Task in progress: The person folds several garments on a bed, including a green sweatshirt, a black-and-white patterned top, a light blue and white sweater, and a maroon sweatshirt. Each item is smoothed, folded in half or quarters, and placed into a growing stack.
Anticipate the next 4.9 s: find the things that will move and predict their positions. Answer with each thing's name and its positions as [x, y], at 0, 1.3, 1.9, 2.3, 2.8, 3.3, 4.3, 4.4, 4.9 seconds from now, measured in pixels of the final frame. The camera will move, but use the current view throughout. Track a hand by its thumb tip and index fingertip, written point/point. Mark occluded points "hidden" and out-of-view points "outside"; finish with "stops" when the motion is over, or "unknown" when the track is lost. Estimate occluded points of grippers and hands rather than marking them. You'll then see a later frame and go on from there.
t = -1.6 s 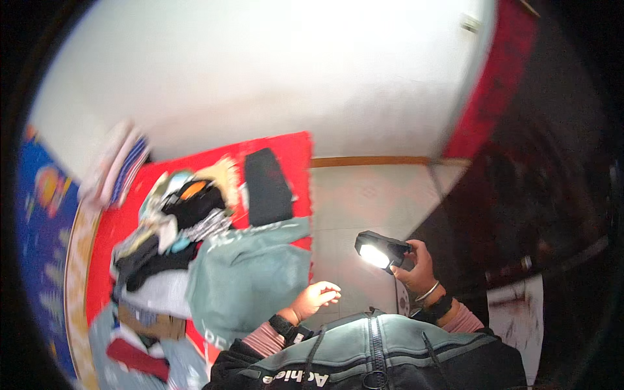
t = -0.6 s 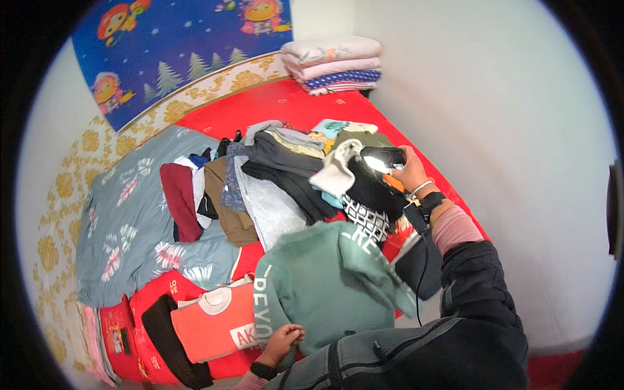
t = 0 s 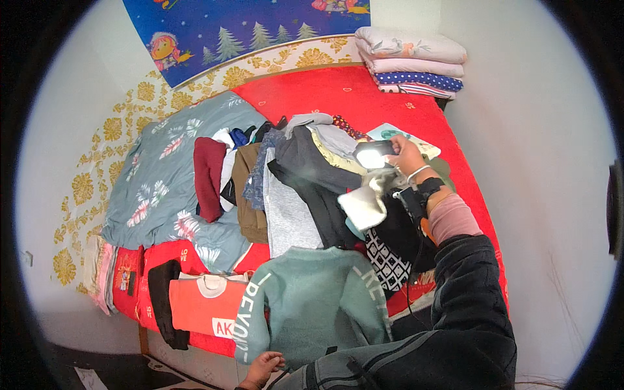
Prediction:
black portable LED lamp: [375, 154] [363, 158] stops
left hand: [274, 357]/[277, 355] [282, 366]/[284, 364] [282, 363]/[284, 362] [275, 365]/[277, 363] [278, 363]/[279, 362] [271, 354]/[272, 351] [251, 344]/[245, 329] [247, 342]/[246, 332] [188, 301]/[189, 300]
right hand: [386, 159]/[390, 143] [375, 167]/[374, 147] [373, 170]/[375, 149] [372, 164]/[371, 148] [374, 167]/[377, 144] [381, 236]/[383, 222] [363, 358]/[377, 350] [360, 358]/[369, 352] [392, 355]/[391, 357]

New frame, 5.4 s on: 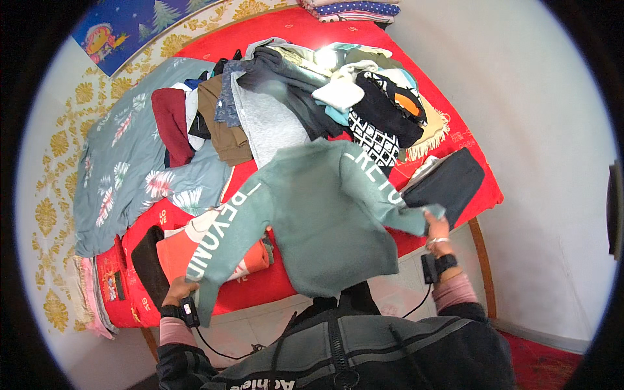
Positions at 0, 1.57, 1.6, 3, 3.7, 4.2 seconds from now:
left hand: [198, 284]/[195, 279] [304, 243]/[305, 225] [319, 245]/[320, 226] [286, 231]/[276, 227] [285, 262]/[275, 258] [287, 263]/[283, 266]
right hand: [427, 212]/[427, 209] [346, 227]/[343, 224] [356, 219]/[353, 217] [365, 173]/[370, 165] [374, 194]/[376, 188] [368, 205]/[374, 197]

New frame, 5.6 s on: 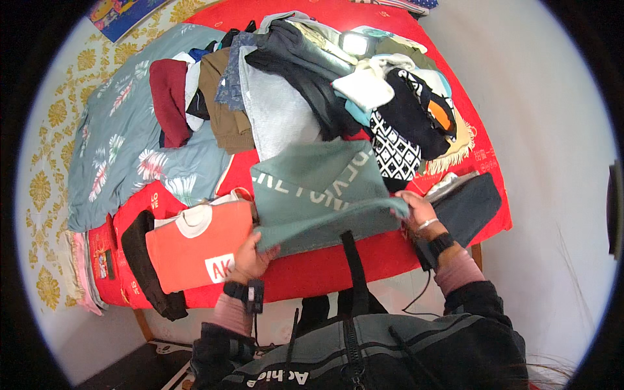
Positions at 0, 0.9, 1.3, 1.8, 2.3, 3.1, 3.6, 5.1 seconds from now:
green Atlanta sweatshirt: [324, 200] [319, 193] [332, 222] [331, 245] [332, 244] [338, 241] [345, 223] [342, 240]
left hand: [257, 233]/[267, 229] [264, 183]/[260, 183] [265, 251]/[265, 239] [277, 264]/[279, 252] [286, 223]/[283, 204] [305, 229]/[296, 208] [324, 273]/[330, 264] [298, 225]/[302, 214]
right hand: [405, 194]/[397, 195] [365, 161]/[377, 161] [400, 217]/[399, 206] [397, 236]/[397, 230] [374, 206]/[380, 187] [383, 227]/[403, 212] [370, 168]/[372, 156] [385, 270]/[382, 262]

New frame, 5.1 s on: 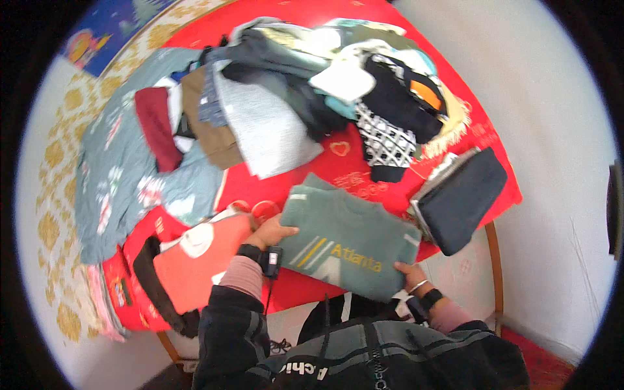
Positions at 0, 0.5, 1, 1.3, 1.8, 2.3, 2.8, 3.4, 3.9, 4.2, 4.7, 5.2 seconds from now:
green Atlanta sweatshirt: [346, 239] [210, 252] [209, 261] [207, 262] [205, 261] [210, 257] [207, 256] [208, 253] [216, 252] [212, 254] [201, 256] [201, 256]
black-and-white patterned top with orange lining: [398, 112] [398, 112] [398, 112] [398, 112] [398, 112] [398, 112] [398, 112] [398, 112] [398, 112] [398, 112] [398, 110] [407, 126]
left hand: [298, 231]/[302, 219] [162, 280]/[162, 269] [173, 281]/[177, 276] [174, 281]/[172, 277] [200, 282]/[189, 266] [203, 279]/[192, 263] [227, 283]/[218, 262] [226, 278]/[217, 258] [214, 273]/[204, 259] [214, 276]/[200, 265] [236, 299]/[226, 289] [244, 283]/[243, 281]
right hand: [395, 264]/[391, 256] [260, 219]/[257, 210] [257, 238]/[259, 230] [259, 242]/[264, 231] [231, 272]/[221, 252] [238, 267]/[231, 245] [234, 290]/[219, 269] [232, 285]/[218, 264] [326, 260]/[330, 250] [369, 219]/[371, 215] [393, 92]/[410, 82] [408, 117]/[406, 110]

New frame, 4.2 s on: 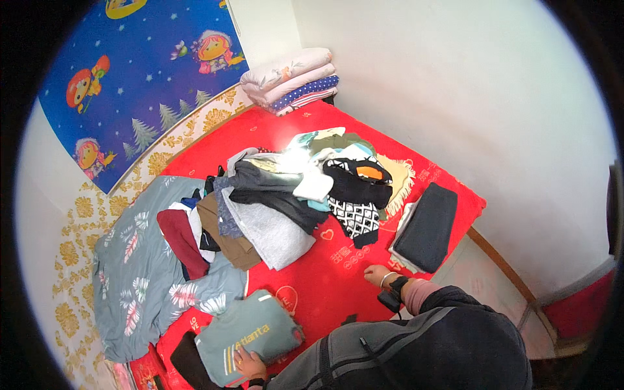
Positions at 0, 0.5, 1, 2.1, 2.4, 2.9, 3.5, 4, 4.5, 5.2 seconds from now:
green Atlanta sweatshirt: [249, 336] [236, 342] stops
black-and-white patterned top with orange lining: [357, 195] [357, 191] [363, 200] [321, 311] [331, 305] [314, 330] [325, 326] [320, 329] [315, 329] [306, 315]
left hand: [253, 353]/[239, 347] [277, 367]/[266, 362] [281, 350]/[280, 349] [277, 312]/[282, 309] [320, 311]/[314, 298] [263, 307]/[273, 301] [301, 322]/[302, 307] [280, 322]/[291, 306] [264, 321]/[281, 306] [261, 315]/[260, 307]
right hand: [364, 275]/[365, 274] [349, 181]/[358, 168] [362, 194]/[359, 189] [329, 262]/[331, 267] [321, 261]/[318, 269] [339, 309]/[329, 305] [338, 275]/[323, 283] [341, 300]/[332, 288] [328, 286]/[309, 288] [309, 261]/[293, 268]

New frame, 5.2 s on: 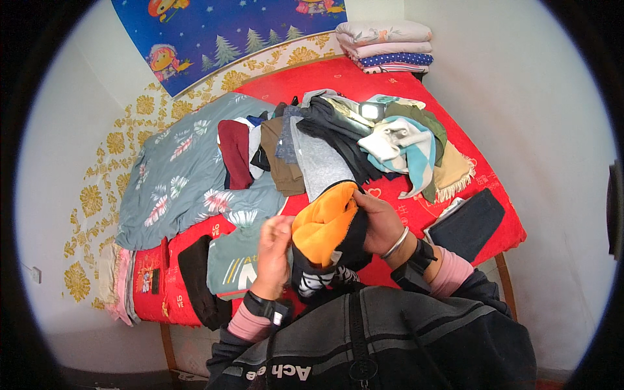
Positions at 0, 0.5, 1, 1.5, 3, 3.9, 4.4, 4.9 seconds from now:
black-and-white patterned top with orange lining: [330, 242] [338, 237] [326, 255] [333, 263] [334, 259] [328, 263] [323, 253] [325, 250]
left hand: [287, 228]/[289, 221] [316, 243]/[310, 232] [302, 238]/[287, 233] [309, 239]/[292, 233] [312, 239]/[305, 228] [296, 232]/[310, 218] [277, 232]/[288, 215] [281, 227]/[291, 211]
right hand: [354, 191]/[337, 192] [361, 190]/[344, 186] [337, 229]/[338, 210] [320, 237]/[324, 240] [340, 229]/[349, 227] [337, 219]/[333, 227] [366, 203]/[368, 212] [419, 190]/[418, 172]

